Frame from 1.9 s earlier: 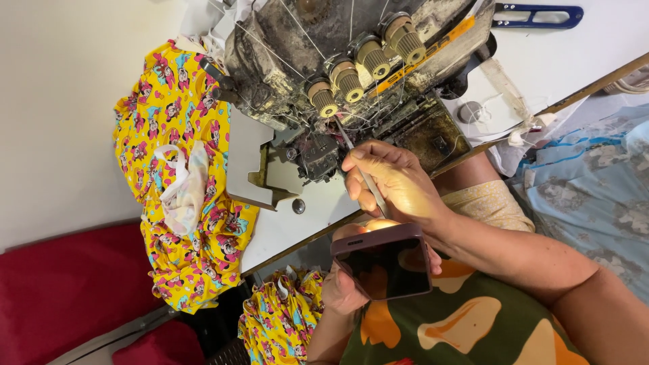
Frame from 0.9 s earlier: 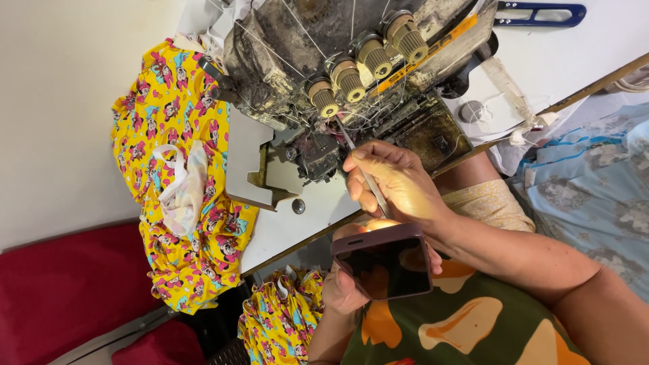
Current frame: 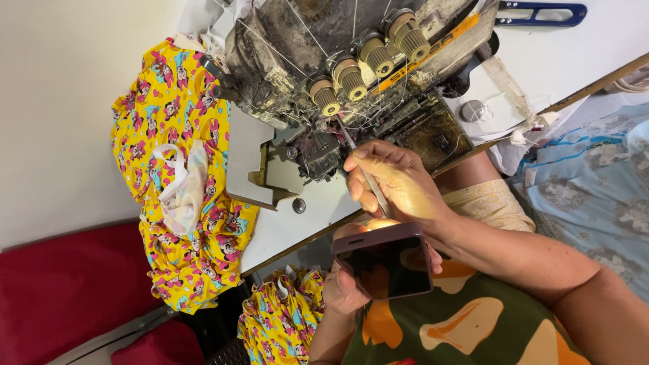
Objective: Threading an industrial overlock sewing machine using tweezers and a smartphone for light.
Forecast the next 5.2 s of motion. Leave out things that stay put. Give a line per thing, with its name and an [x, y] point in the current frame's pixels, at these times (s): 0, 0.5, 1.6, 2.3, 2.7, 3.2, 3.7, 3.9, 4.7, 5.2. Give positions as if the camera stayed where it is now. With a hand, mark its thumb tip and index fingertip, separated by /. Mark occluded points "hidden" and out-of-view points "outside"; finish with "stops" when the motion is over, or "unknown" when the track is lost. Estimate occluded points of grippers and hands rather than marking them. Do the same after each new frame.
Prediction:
smartphone in purple case: [383, 264] [383, 263] [402, 275] [403, 281] [403, 280] [401, 278] [395, 273] [371, 259] [295, 260] [307, 250]
metal tweezers: [363, 169] [363, 169] [376, 167] [376, 173] [376, 172] [376, 171] [374, 172] [375, 169] [349, 222] [360, 222]
white sewing thread: [342, 119] [342, 118] [364, 109] [362, 112] [362, 113] [362, 112] [355, 115] [352, 122] [312, 181] [320, 184]
left hand: [343, 273]/[362, 230] [343, 273]/[362, 230] [370, 290]/[389, 242] [369, 296]/[390, 248] [369, 297]/[389, 249] [367, 295]/[387, 248] [356, 287]/[380, 240] [325, 274]/[408, 227] [210, 313]/[276, 226] [214, 283]/[273, 237]
right hand: [356, 154]/[346, 165] [356, 155]/[350, 169] [371, 149]/[358, 161] [371, 152]/[358, 164] [370, 154]/[358, 165] [369, 152]/[356, 165] [368, 158]/[359, 175] [369, 165]/[362, 179] [349, 221]/[346, 232] [361, 224]/[360, 234]

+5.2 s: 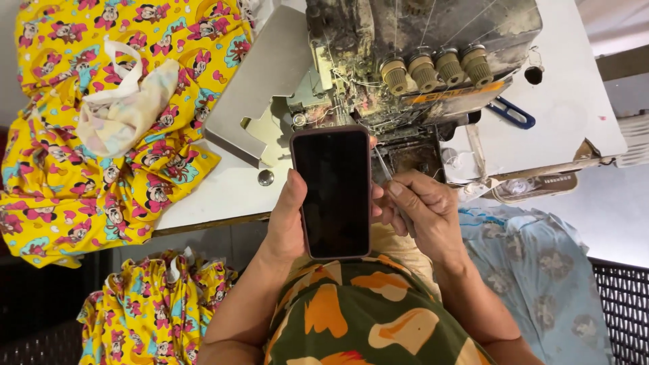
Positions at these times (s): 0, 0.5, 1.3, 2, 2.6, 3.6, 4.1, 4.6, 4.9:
smartphone in purple case: [334, 193] [328, 189] [231, 212] [233, 186] [233, 194] stops
metal tweezers: [391, 185] [403, 178] [389, 181] [386, 182] [389, 185] [415, 196] [419, 196] [421, 179] [426, 166]
white sewing thread: [369, 138] [383, 134] [371, 155] [365, 156] [373, 159] [399, 148] [400, 147] [400, 138] [415, 115]
left hand: [294, 167]/[368, 147] [308, 152]/[385, 137] [180, 197]/[228, 177] [206, 162]/[177, 150] [372, 175]/[373, 156] [391, 159]/[398, 156] [398, 161]/[405, 166] [391, 150]/[401, 152] [385, 160]/[389, 166]
right hand: [395, 185]/[384, 196] [406, 181]/[391, 191] [395, 191]/[388, 187] [391, 188]/[384, 189] [403, 191]/[395, 191] [420, 199]/[408, 216] [422, 195]/[411, 212] [422, 178]/[409, 196] [423, 155]/[411, 169]

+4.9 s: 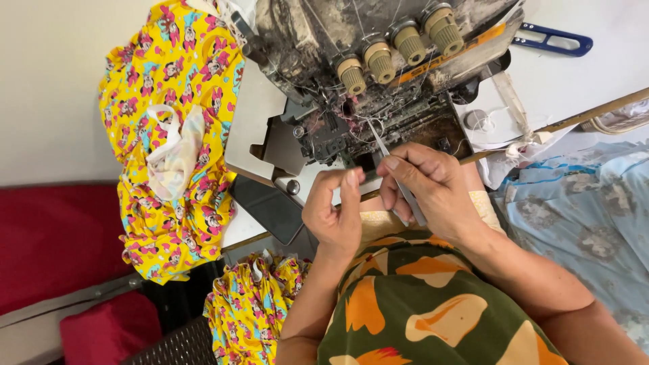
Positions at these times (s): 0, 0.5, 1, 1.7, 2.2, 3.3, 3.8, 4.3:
metal tweezers: [393, 170] [388, 155] [385, 159] [380, 160] stops
white sewing thread: [367, 121] [374, 101] [373, 104] [369, 103] stops
left hand: [351, 173]/[361, 175] [368, 176]/[368, 197] [362, 177]/[365, 198] [358, 179]/[364, 199] stops
right hand: [387, 160]/[378, 177] [375, 132]/[365, 148] [375, 134]/[363, 148] [372, 134]/[360, 143] stops

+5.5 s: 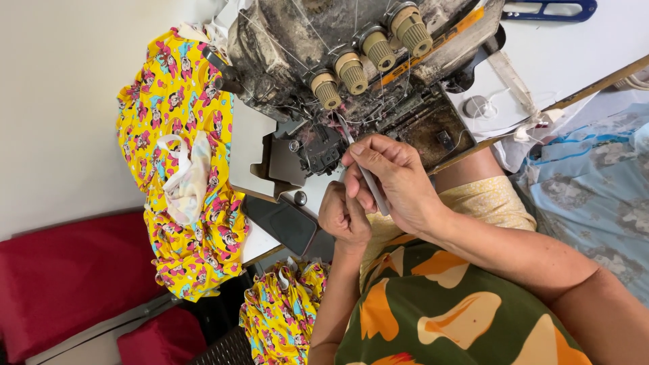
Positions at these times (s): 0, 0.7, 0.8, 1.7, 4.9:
white sewing thread: [341, 116] [341, 115] [341, 113] [342, 114] [369, 150]
left hand: [347, 187]/[358, 207] [348, 185]/[360, 205] [348, 185]/[359, 206] [348, 188]/[359, 206] [350, 167]/[363, 163]
right hand: [353, 147]/[341, 160] [353, 143]/[342, 158] [354, 142]/[343, 158] [356, 145]/[347, 159] outside

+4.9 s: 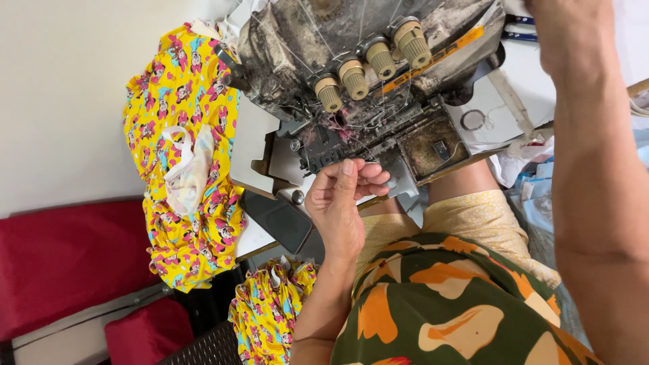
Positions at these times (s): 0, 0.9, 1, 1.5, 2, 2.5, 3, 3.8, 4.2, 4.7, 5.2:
metal tweezers: hidden [374, 202] [372, 201] [368, 195] [369, 170] [363, 163] [356, 165] [349, 167] stops
white sewing thread: [367, 152] [348, 155] [347, 155] [344, 151] [349, 116] stops
left hand: [347, 167]/[361, 164] [336, 165]/[351, 158] [334, 165]/[349, 158] [327, 166]/[343, 156] [317, 189]/[336, 197] [316, 184]/[336, 201] stops
right hand: [534, 6]/outside [378, 211]/[369, 226] [375, 209]/[370, 226] [371, 198]/[366, 224] [363, 157]/[351, 172] [357, 152]/[346, 165] [353, 154]/[339, 165] [349, 153]/[335, 164] stops

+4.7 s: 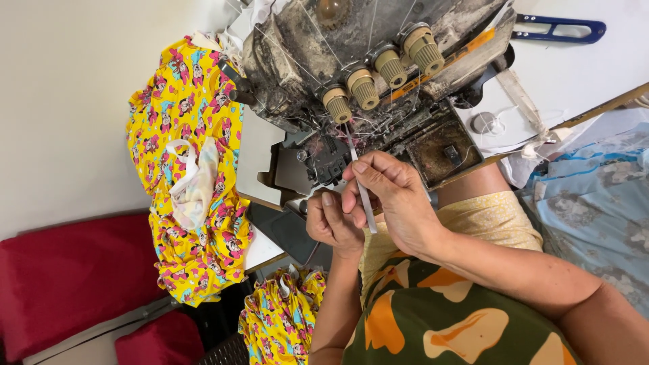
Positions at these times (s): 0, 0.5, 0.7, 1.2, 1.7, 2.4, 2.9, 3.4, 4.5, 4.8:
metal tweezers: [360, 178] [360, 178] [360, 178] [363, 178] [363, 177] [362, 186] [334, 179] [331, 180] [370, 140] [372, 139]
white sewing thread: [359, 123] [360, 123] [360, 122] [360, 123] [363, 122] [360, 126] [342, 144] [326, 160] [364, 114] [369, 115]
left hand: [326, 199]/[342, 213] [324, 198]/[340, 214] [325, 197]/[340, 214] [327, 198]/[342, 214] [326, 197]/[341, 214] [326, 199]/[341, 214] [609, 78]/[590, 48] [480, 30]/outside outside outside
right hand: [357, 161]/[345, 175] [357, 161]/[345, 175] [356, 161]/[346, 175] [359, 162]/[345, 176] [360, 161]/[345, 174] [358, 168]/[344, 182] [332, 189]/[330, 204] [311, 210]/[312, 223] [479, 152]/[474, 160] [475, 157]/[470, 165]

